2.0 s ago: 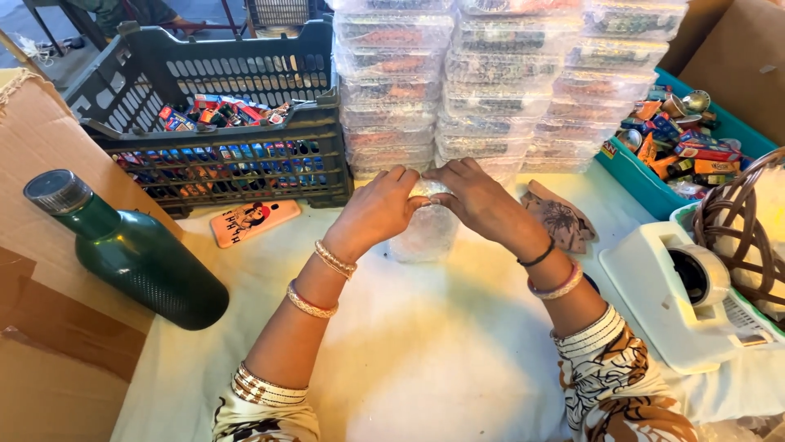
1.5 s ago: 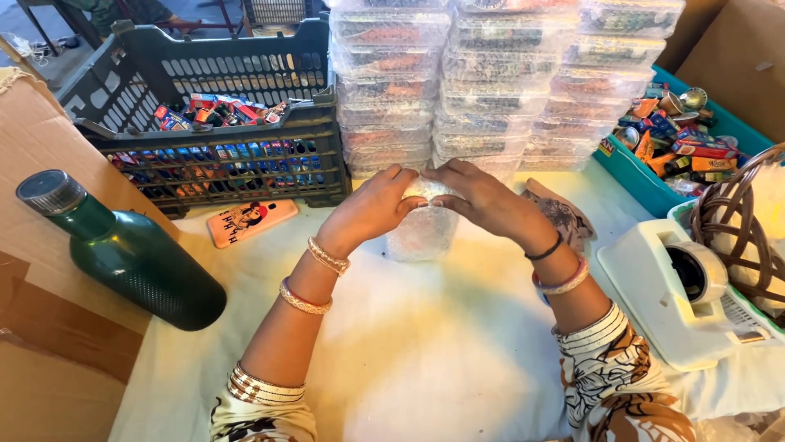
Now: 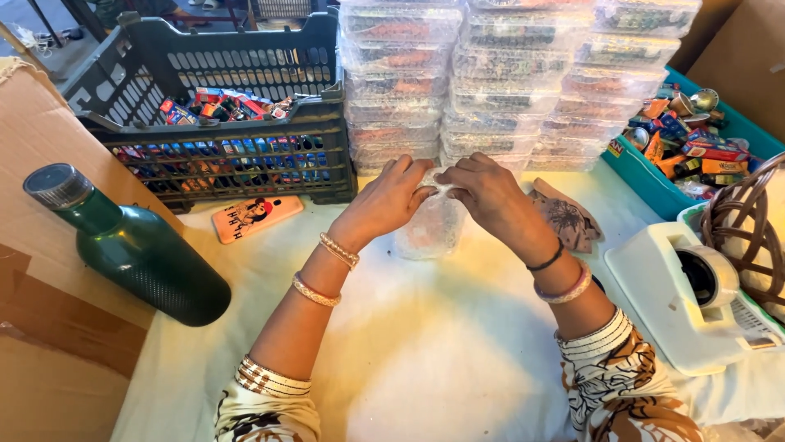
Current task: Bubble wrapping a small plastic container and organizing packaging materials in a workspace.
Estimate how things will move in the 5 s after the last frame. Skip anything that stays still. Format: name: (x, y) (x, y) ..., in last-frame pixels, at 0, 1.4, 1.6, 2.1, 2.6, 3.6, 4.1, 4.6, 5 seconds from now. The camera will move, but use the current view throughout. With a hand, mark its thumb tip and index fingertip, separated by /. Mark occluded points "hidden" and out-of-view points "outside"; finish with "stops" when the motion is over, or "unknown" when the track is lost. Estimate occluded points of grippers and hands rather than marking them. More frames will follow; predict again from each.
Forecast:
left hand: (431, 194)/(430, 167) (430, 189)/(428, 164) (428, 190)/(426, 165) (418, 202)/(420, 164) (422, 198)/(420, 173) (420, 174)/(413, 161) (422, 178)/(421, 173) (424, 182)/(422, 170) (424, 181)/(423, 167)
right hand: (450, 197)/(441, 181) (454, 188)/(444, 178) (450, 195)/(441, 177) (432, 195)/(426, 172) (434, 192)/(427, 177) (431, 196)/(430, 180) (432, 199)/(433, 172) stops

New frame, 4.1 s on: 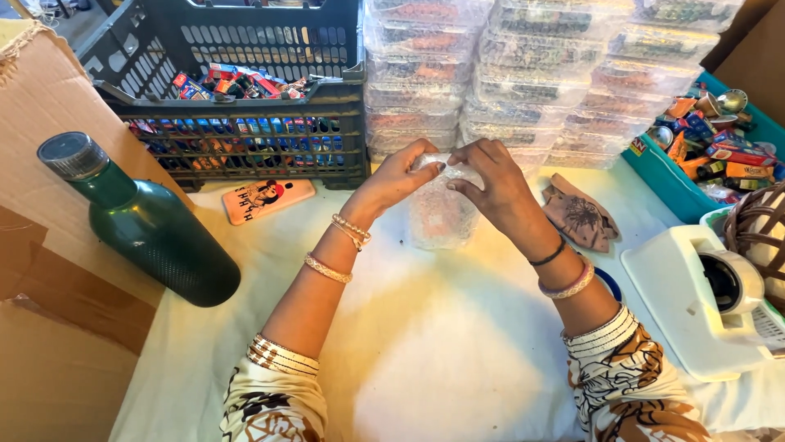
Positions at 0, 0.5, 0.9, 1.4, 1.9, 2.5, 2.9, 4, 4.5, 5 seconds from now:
left hand: (441, 168)/(439, 163) (442, 172)/(440, 160) (443, 170)/(443, 156) (440, 172)/(439, 163) (440, 175)/(440, 168) (454, 169)/(437, 153) (451, 182)/(440, 161) stops
right hand: (450, 189)/(454, 162) (452, 189)/(455, 168) (454, 187)/(456, 166) (454, 187)/(457, 168) (462, 164)/(461, 149) (457, 182)/(452, 154) (460, 188)/(455, 154) (706, 238)/(718, 221) (783, 325)/outside outside

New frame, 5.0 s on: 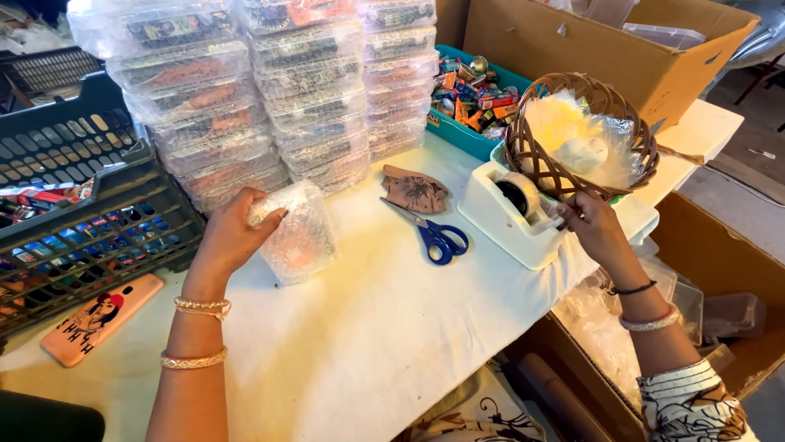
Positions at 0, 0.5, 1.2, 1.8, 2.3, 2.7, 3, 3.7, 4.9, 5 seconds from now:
strip of clear tape: (556, 220) (570, 225) (570, 238) (506, 250) (302, 200) (290, 201) (285, 200) hidden hidden hidden
right hand: (559, 208)/(567, 213) (577, 219)/(584, 211) (580, 236)/(578, 241) (508, 252)/(513, 249) (305, 201)/(316, 199) (296, 203)/(303, 198) (294, 206)/(296, 189) (300, 213)/(295, 194) (305, 206)/(291, 189) (304, 206)/(291, 190)

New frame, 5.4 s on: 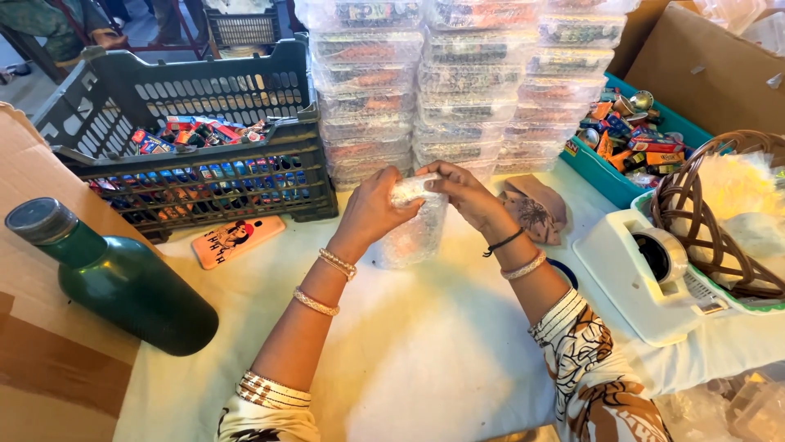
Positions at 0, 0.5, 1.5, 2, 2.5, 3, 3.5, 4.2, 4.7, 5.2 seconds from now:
bubble-wrapped clear plastic container: (413, 221) (411, 221) (413, 171) (412, 184) (411, 187) (413, 181) (396, 180) (411, 176) (409, 179) (421, 72)
left hand: (422, 203)/(397, 185) (423, 202)/(399, 184) (397, 167)/(371, 133) (379, 176)/(367, 145) (367, 186)/(365, 144) (372, 180)/(365, 146) (357, 173)/(349, 162) (418, 211)/(415, 174) (397, 206)/(412, 177) (397, 117)/(414, 72)
right hand: (429, 186)/(420, 176) (431, 182)/(425, 176) (460, 170)/(449, 163) (470, 151)/(435, 150) (467, 155)/(438, 152) (474, 144)/(436, 149) (448, 163)/(431, 164) (455, 169)/(442, 167) (464, 169)/(440, 171) (449, 236)/(446, 236)

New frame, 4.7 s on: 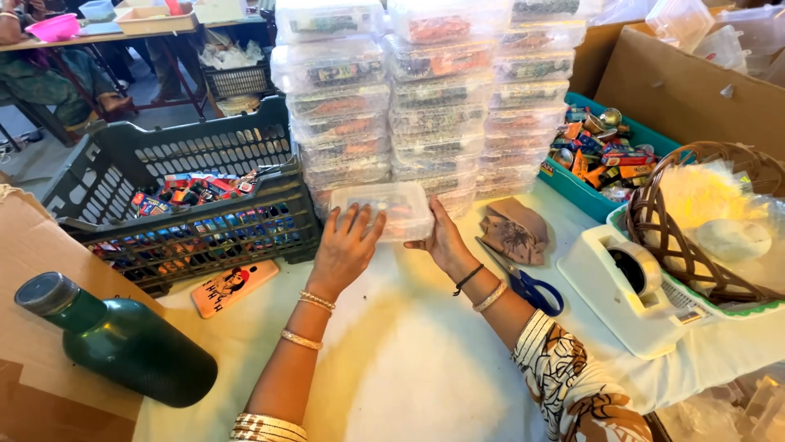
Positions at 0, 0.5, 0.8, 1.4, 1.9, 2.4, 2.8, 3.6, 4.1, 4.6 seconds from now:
bubble-wrapped clear plastic container: (381, 212) (371, 119) (333, 21) (340, 35) (339, 32) (331, 55) stops
left hand: (371, 239)/(381, 211) (355, 160)/(363, 121) (319, 56)/(328, 5) (332, 72)/(332, 22) (336, 66)/(329, 19) (349, 82)/(342, 29) (384, 268)/(388, 252) (277, 183)/(271, 174) (270, 196)/(258, 196) (263, 192)/(253, 191)
right hand: (434, 197)/(414, 201) (429, 262)/(427, 263) (420, 265)/(424, 266) (419, 266)/(422, 265) (419, 267)/(421, 264) (418, 268)/(420, 264) (438, 259)/(440, 249) (474, 244)/(483, 234) stops

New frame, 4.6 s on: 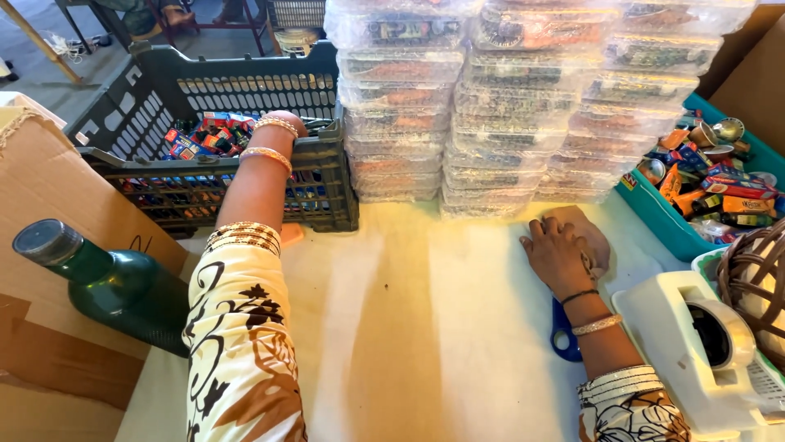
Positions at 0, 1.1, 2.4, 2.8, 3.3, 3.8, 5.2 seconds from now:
orange packet and miniature dark bottle bunch: hidden (343, 213) (334, 292) stops
small blue box: hidden hidden hidden hidden (312, 112) (322, 126) (287, 309)
left hand: (307, 139)/(298, 136) (326, 227)/(320, 223) (304, 144)/(288, 143) (303, 145)/(287, 148) (312, 124)/(305, 119) (325, 142)/(309, 127) (301, 171)/(293, 176)

